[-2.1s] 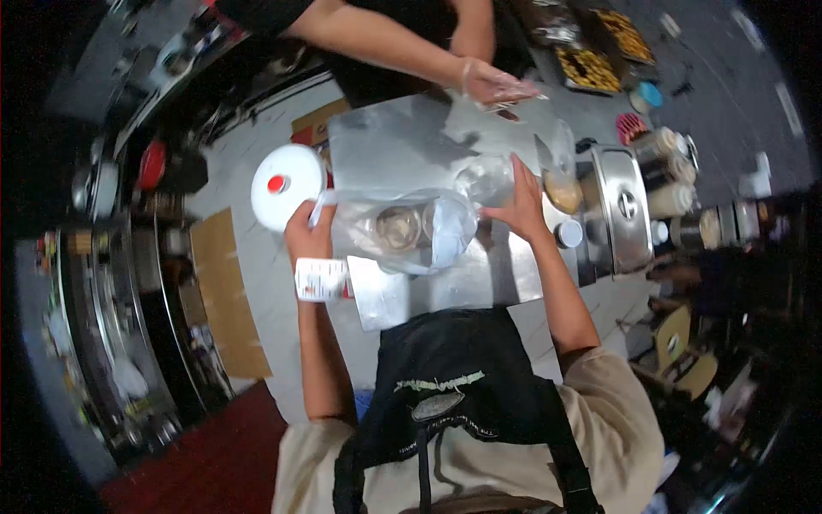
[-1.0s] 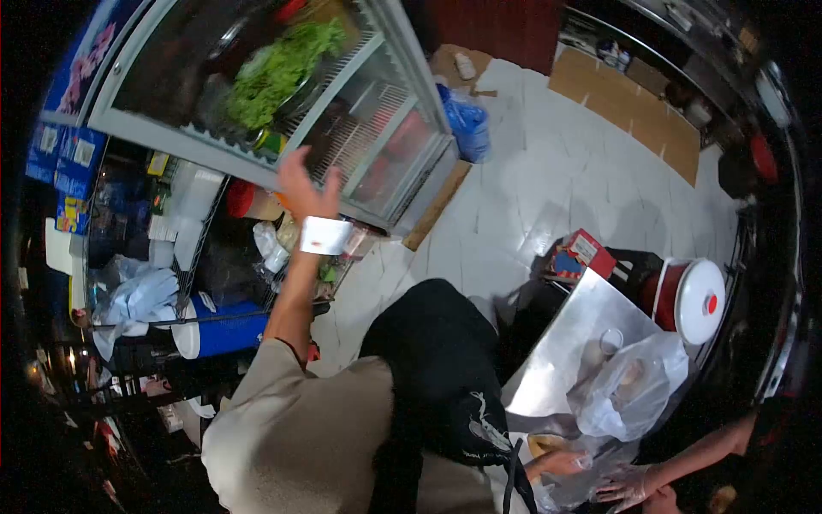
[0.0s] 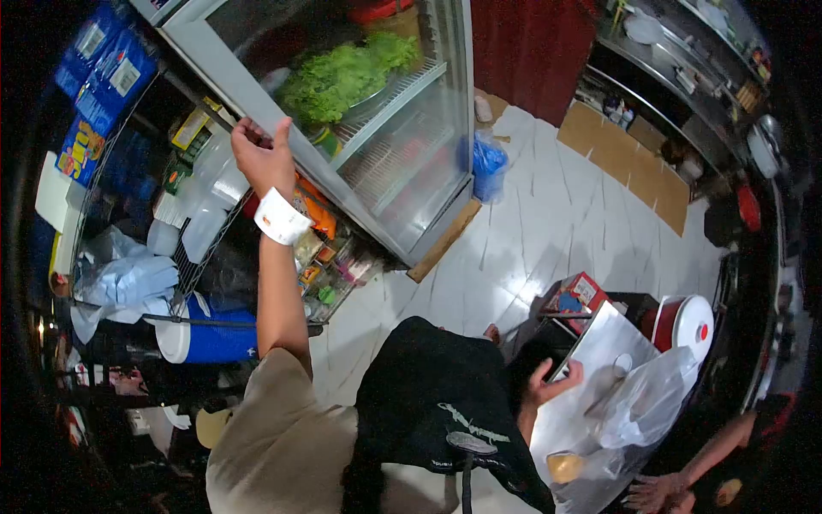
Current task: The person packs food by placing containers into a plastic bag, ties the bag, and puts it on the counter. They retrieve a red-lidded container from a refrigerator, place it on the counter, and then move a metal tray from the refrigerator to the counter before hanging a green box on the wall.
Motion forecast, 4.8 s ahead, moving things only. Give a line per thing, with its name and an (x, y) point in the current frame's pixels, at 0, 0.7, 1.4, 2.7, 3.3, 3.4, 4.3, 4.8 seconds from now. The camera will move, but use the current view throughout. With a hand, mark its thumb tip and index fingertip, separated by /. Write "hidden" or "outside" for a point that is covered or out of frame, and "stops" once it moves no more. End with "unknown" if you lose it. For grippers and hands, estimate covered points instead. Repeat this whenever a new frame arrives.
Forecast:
glass refrigerator door: (353, 109) (583, 55) outside stops
red-lidded sauce pitcher: (389, 18) (389, 18) (389, 18) outside (425, 1) (438, 27) (616, 496) (623, 508)
left hand: (288, 118)/(256, 120) (373, 160)/(370, 160) (385, 61)/(376, 50) outside outside (391, 8)/(416, 14) (629, 489)/(651, 478) (634, 493)/(654, 474)
right hand: (552, 361)/(571, 360) (554, 212)/(591, 205) (428, 45)/(445, 34) outside (379, 4)/outside (400, 52)/(502, 23) (596, 480)/(598, 509) (600, 474)/(612, 498)

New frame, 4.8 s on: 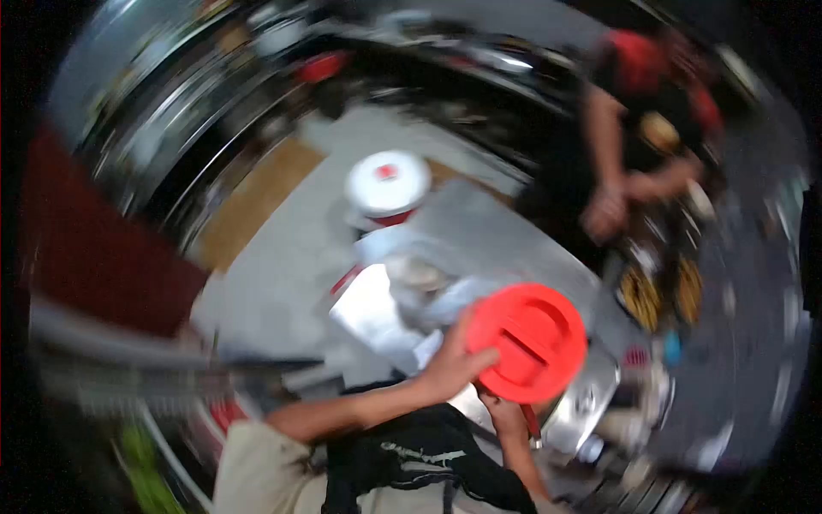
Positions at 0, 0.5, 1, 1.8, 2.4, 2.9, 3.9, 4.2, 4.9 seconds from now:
red-lidded sauce pitcher: (524, 344) (332, 408) (145, 445) (108, 435) (124, 440) stops
red-lidded sauce pitcher: hidden hidden hidden hidden outside hidden hidden hidden (120, 488)
left hand: (492, 354)/(484, 308) (301, 445)/(273, 413) (140, 470)/(133, 458) (107, 448)/(103, 443) unknown
right hand: (460, 391)/(515, 347) (309, 462)/(303, 404) (165, 486)/(136, 438) (114, 453)/(95, 424) unknown

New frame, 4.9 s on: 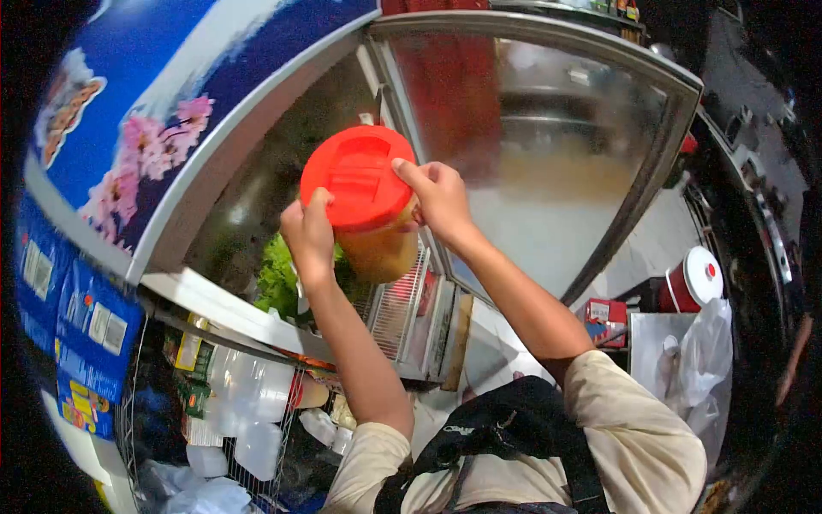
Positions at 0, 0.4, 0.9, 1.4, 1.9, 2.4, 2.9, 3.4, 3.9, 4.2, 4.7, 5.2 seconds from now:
red-lidded sauce pitcher: (366, 199) (533, 282) (668, 407) (672, 443) (687, 437) (679, 436) stops
left hand: (319, 193)/(327, 200) (490, 281)/(486, 277) (669, 389)/(675, 379) (688, 423)/(696, 414) (688, 424)/(688, 411) (498, 334)/(494, 328) (382, 343)/(377, 338) (384, 310)/(382, 305) (384, 280)/(379, 268) (392, 287)/(389, 276) (399, 328)/(395, 321) (362, 347)/(357, 344)
right hand: (394, 163)/(406, 183) (577, 309)/(590, 295) (682, 432)/(688, 431) (682, 460)/(682, 465) (668, 467)/(663, 463) (609, 348)/(612, 326) (459, 329)/(454, 309) (471, 316)/(470, 305) (502, 323)/(505, 318) (491, 319)/(492, 314) (377, 236)/(373, 237) (368, 231)/(360, 228)

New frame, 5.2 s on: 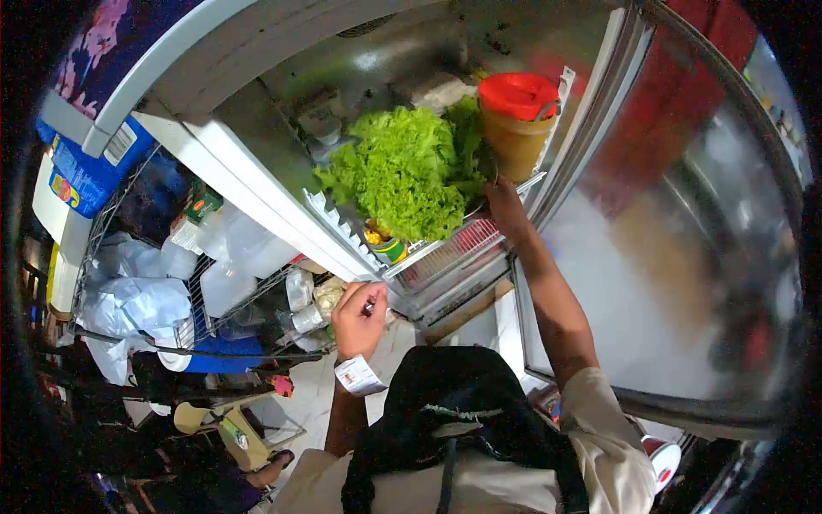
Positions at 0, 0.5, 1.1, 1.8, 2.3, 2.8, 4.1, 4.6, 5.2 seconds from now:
glass refrigerator door: (661, 244) (661, 244) (661, 244) (661, 244) (661, 244) (661, 244) (661, 244) (661, 244) (632, 288)
lidded steel food pan: (473, 214) (473, 214) (473, 214) (473, 214) (473, 214) (478, 215) (507, 478) outside outside
left hand: (384, 292)/(382, 286) (426, 297)/(413, 279) (419, 286)/(423, 259) (405, 350)/(409, 320) (390, 362)/(393, 342) (427, 323)/(433, 308) (491, 454)/(495, 444) (570, 501)/(576, 494) (573, 378)/(580, 366)
right hand: (484, 183)/(479, 171) (504, 182)/(492, 184) (481, 283)/(501, 271) (576, 407)/(584, 406) (461, 252)/(455, 260) (466, 220)/(462, 224) (462, 493)/(456, 488) outside outside

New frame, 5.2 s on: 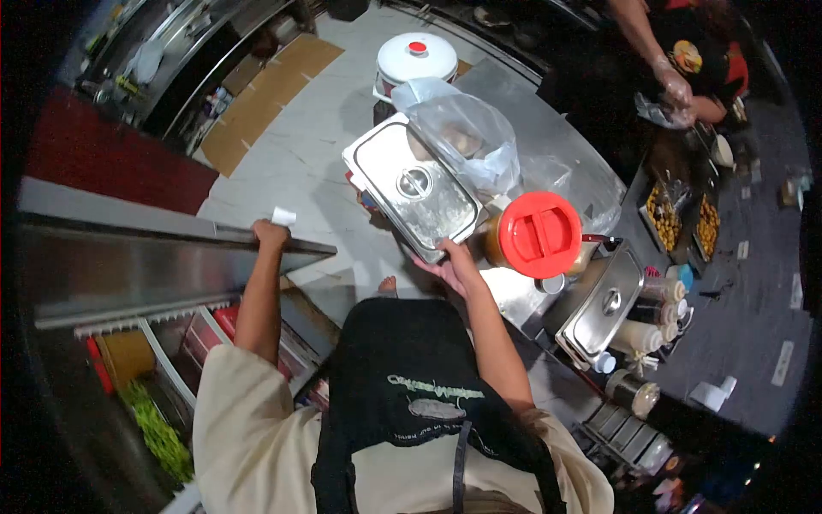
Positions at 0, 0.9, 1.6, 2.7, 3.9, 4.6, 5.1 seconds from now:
white plastic carrier bag: (462, 135) (462, 135) (462, 135) (462, 135) (462, 135) (462, 135) (460, 151)
glass refrigerator door: (154, 257) (198, 350) hidden hidden hidden hidden hidden
lidded steel food pan: (412, 185) (417, 191) (410, 222) (641, 302) (647, 326) stops
left hand: (282, 239)/(273, 233) (277, 380)/(274, 381) (375, 174)/(364, 175) (675, 258)/(677, 244) (608, 200)/(617, 182) (417, 86)/(420, 61) (439, 88)/(440, 86)
right hand: (439, 245)/(433, 229) (433, 246)/(425, 231) (433, 268)/(441, 268) (635, 366)/(622, 364) (555, 358)/(538, 369) (561, 149)/(576, 143) (547, 214)/(543, 204)

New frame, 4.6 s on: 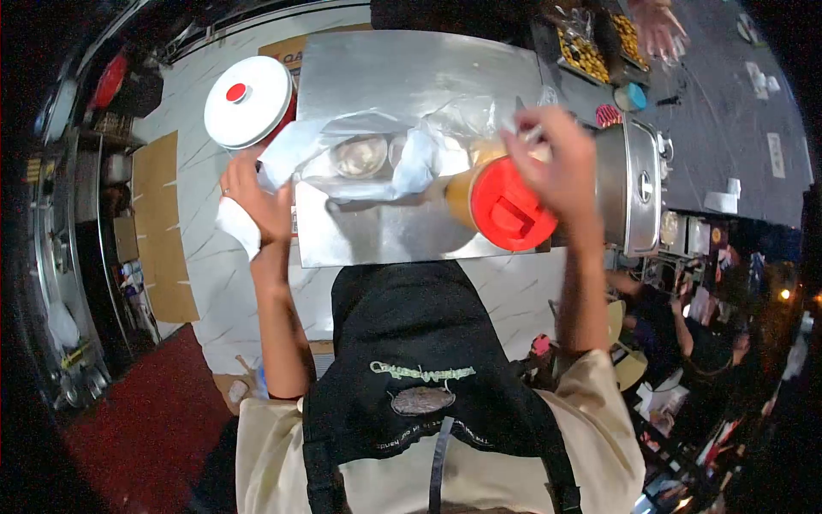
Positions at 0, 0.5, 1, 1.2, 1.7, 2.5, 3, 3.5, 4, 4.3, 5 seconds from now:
white plastic carrier bag: (360, 157) (369, 156) (363, 146) (359, 151) (356, 164) (384, 152) (400, 155) (378, 157) (370, 167) (372, 161) (378, 159)
bun in a clear bag: (485, 148) (486, 151) (472, 103) (394, 121) (353, 193) (388, 173) (388, 173) (388, 173) hidden hidden hidden
bun in a clear bag: (536, 151) (536, 151) (536, 151) (536, 151) (536, 151) (536, 151) (535, 154) (509, 66) (358, 151) (361, 163) (367, 164)
left hand: (284, 176)/(261, 151) (310, 161)/(307, 154) (315, 113)/(317, 131) (309, 114)/(315, 135) (297, 122)/(311, 125) (346, 94)/(354, 108) (325, 104)/(334, 114) (328, 103)/(332, 118) (316, 120)/(316, 133) (332, 121)/(320, 139) (333, 97)/(339, 109)
right hand: (506, 143)/(519, 124) (493, 153)/(480, 141) (493, 91)/(494, 93) (414, 86)/(417, 103) (386, 183)/(379, 186) (534, 89)/(521, 47) (538, 136)/(538, 130) (542, 70)/(526, 57) (396, 138)/(403, 128) (362, 201)/(346, 185) (430, 221)/(430, 201)

